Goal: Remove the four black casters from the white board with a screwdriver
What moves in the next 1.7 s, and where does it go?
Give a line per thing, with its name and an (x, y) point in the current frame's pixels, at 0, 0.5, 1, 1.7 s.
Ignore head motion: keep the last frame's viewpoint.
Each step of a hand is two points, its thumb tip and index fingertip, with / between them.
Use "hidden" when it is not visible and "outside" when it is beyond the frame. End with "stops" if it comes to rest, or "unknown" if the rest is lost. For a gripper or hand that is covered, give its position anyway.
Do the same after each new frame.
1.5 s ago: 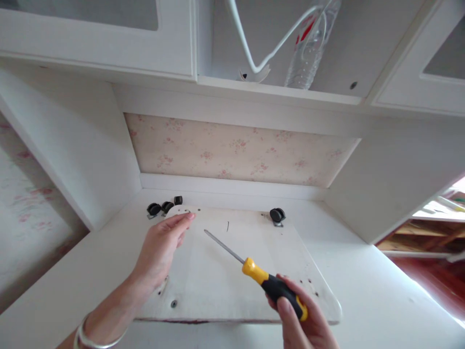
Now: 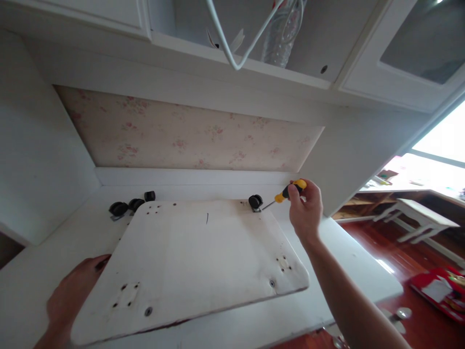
right hand: (292, 187)/(297, 181) (289, 186)/(295, 180) (290, 185)/(295, 179) (287, 182)/(294, 168)

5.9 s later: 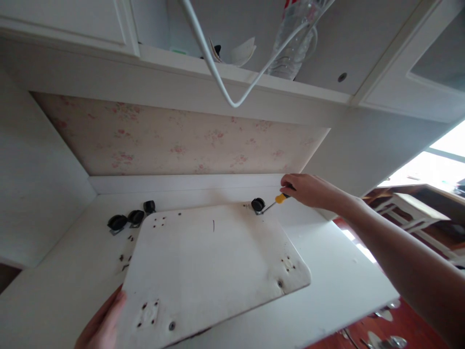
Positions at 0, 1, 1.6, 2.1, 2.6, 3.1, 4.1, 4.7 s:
yellow and black screwdriver: (283, 196) (276, 196) (279, 197) (279, 200) (291, 207) (297, 211) (291, 209) (294, 210)
left hand: (126, 296)/(126, 290) (122, 289)/(128, 287) (121, 290)/(128, 288) (119, 292)/(128, 287) (119, 301)/(114, 290) (150, 304)/(147, 289) stops
right hand: (283, 188)/(283, 190) (276, 195)/(275, 192) (279, 186)/(281, 190) (279, 193)/(271, 191) (309, 209)/(295, 202) (306, 210)/(304, 205) (298, 206)/(295, 203) (303, 210)/(300, 206)

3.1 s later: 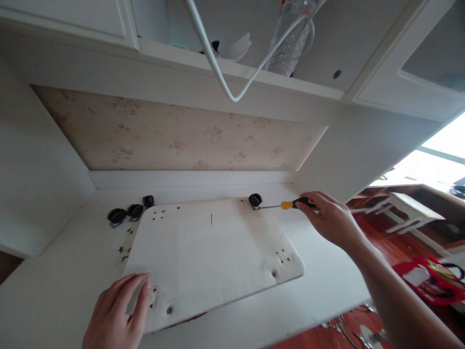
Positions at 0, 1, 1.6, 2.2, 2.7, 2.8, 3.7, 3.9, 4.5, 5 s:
yellow and black screwdriver: (292, 205) (286, 202) (288, 203) (304, 206) hidden hidden hidden hidden hidden (255, 189)
small dark screw: hidden hidden hidden (259, 209) (258, 209) (258, 209) (228, 226) (202, 239) (189, 241) hidden
left hand: (149, 290)/(147, 277) (150, 288)/(147, 278) (149, 290)/(147, 279) (152, 289)/(148, 278) (150, 289)/(147, 277) (150, 288)/(147, 277) (181, 279)/(185, 289) (201, 252)/(206, 259) (193, 244)/(195, 248) (113, 250)/(112, 254)
right hand: (300, 203)/(299, 199) (293, 200)/(290, 197) (297, 203)/(295, 200) (302, 189)/(297, 183) (258, 208)/(261, 210) (259, 207)/(262, 211) (236, 233)/(230, 231) (213, 247)/(205, 245) (204, 258)/(191, 251) (250, 174)/(250, 165)

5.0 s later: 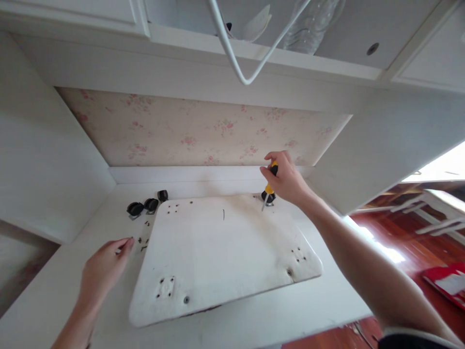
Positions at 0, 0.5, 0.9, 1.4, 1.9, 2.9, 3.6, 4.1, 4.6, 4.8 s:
left hand: (133, 241)/(132, 244) (139, 239)/(140, 239) (145, 246)/(146, 242) stops
right hand: (264, 168)/(265, 159) (259, 171)/(258, 171) (261, 170)/(261, 170) (264, 169)/(265, 170) (262, 164)/(270, 165) (271, 177)/(267, 171) (267, 170)/(272, 167) (270, 173)/(266, 171) (265, 171)/(267, 164) (271, 170)/(265, 167)

